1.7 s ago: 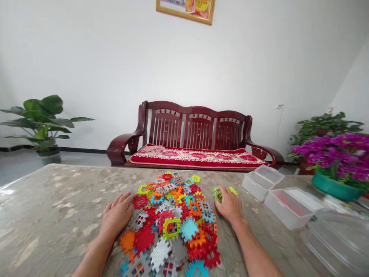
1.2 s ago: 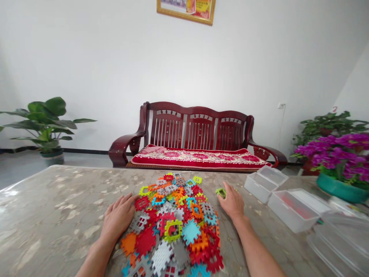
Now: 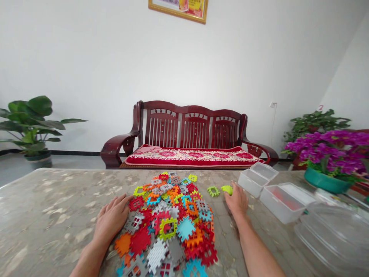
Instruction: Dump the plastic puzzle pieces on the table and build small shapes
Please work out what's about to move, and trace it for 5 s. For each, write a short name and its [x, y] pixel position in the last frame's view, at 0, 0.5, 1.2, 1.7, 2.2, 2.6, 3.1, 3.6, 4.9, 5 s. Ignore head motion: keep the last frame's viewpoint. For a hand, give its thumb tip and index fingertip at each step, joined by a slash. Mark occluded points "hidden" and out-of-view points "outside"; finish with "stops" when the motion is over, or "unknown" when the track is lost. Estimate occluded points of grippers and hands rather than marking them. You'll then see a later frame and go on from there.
solid lime puzzle piece: hidden hidden hidden hidden [200, 189] [197, 197] [194, 196] [218, 184] [226, 188] [226, 187]
right hand: [228, 192]/[232, 184] [228, 192]/[231, 182] [205, 195]/[201, 189] [205, 193]/[202, 186] [207, 189]/[205, 182] [203, 193]/[200, 189] [197, 199]/[196, 191] [224, 182]/[223, 179] [226, 192]/[230, 183] [226, 192]/[230, 183]

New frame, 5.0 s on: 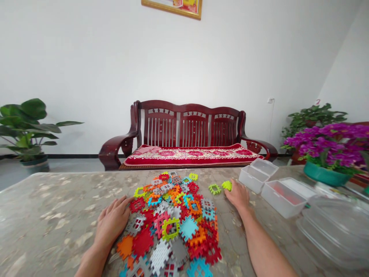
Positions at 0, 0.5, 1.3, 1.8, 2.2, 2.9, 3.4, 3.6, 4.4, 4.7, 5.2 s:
lime window puzzle piece: [194, 176] [194, 176] [194, 178] [194, 188] [193, 187] [221, 179] [229, 185] stops
right hand: [227, 189]/[230, 180] [207, 182]/[203, 176] [200, 181]/[197, 182] [197, 183]/[196, 187] [195, 193]/[192, 187] [222, 182]/[224, 174] [228, 187]/[234, 180] [226, 188]/[233, 179] [206, 190]/[203, 187] [190, 188]/[185, 187] [186, 198]/[179, 195]

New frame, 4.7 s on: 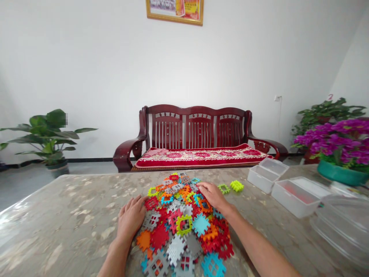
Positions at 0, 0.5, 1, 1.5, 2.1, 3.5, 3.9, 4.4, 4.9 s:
lime puzzle piece: [190, 197] [189, 197] [220, 188] [216, 199] [237, 184] stops
right hand: [200, 188]/[195, 186] [196, 197]/[190, 194] [223, 187]/[219, 184] [218, 199]/[217, 192] [235, 187]/[237, 177] [230, 188]/[228, 183] [212, 217]/[208, 193] [212, 200]/[208, 192] [192, 211]/[190, 203]

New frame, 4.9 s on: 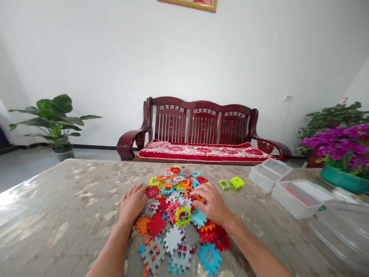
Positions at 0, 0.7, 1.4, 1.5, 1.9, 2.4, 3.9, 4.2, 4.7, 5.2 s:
lime square frame puzzle piece: [183, 216] [203, 191] [209, 182] [222, 177] [238, 181] stops
right hand: [192, 203]/[190, 196] [210, 190]/[204, 188] [211, 186]/[209, 180] [222, 180]/[222, 174] [240, 183]/[246, 176] [228, 183]/[225, 181] [216, 204]/[205, 203] [213, 201]/[204, 204] [215, 184]/[212, 185] [213, 187]/[210, 183]

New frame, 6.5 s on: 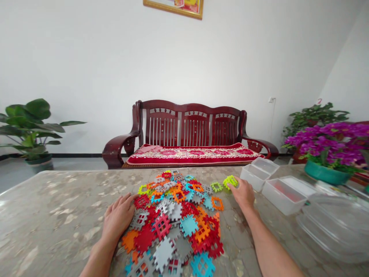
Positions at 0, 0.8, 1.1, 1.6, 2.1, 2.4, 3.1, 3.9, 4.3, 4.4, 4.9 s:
left hand: [130, 205]/[136, 196] [130, 203]/[135, 195] [130, 204]/[135, 196] [130, 204]/[136, 195] [131, 204]/[137, 196] [131, 206]/[139, 198] [133, 202]/[139, 195] [122, 206]/[125, 197] [124, 207]/[127, 198] [124, 207]/[127, 198] [129, 206]/[133, 197]
right hand: [230, 183]/[235, 178] [230, 185]/[236, 178] [229, 186]/[236, 178] [228, 188]/[237, 177] [220, 189]/[216, 185] [206, 196]/[202, 191] [180, 202]/[174, 201] [144, 226]/[148, 209] [147, 230]/[146, 211] [147, 231]/[146, 209] [147, 236]/[152, 211]

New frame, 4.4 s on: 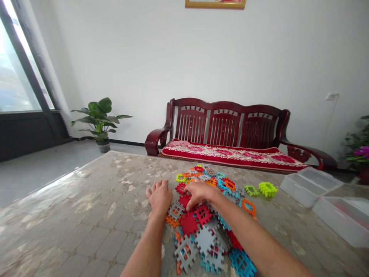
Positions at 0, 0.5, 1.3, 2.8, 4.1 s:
solid lime puzzle piece: hidden hidden [191, 192] [226, 181] [266, 186]
right hand: [186, 213]/[183, 195] [188, 217]/[188, 198] [194, 203]/[194, 192] [227, 188]/[224, 174] [267, 187]/[275, 181]

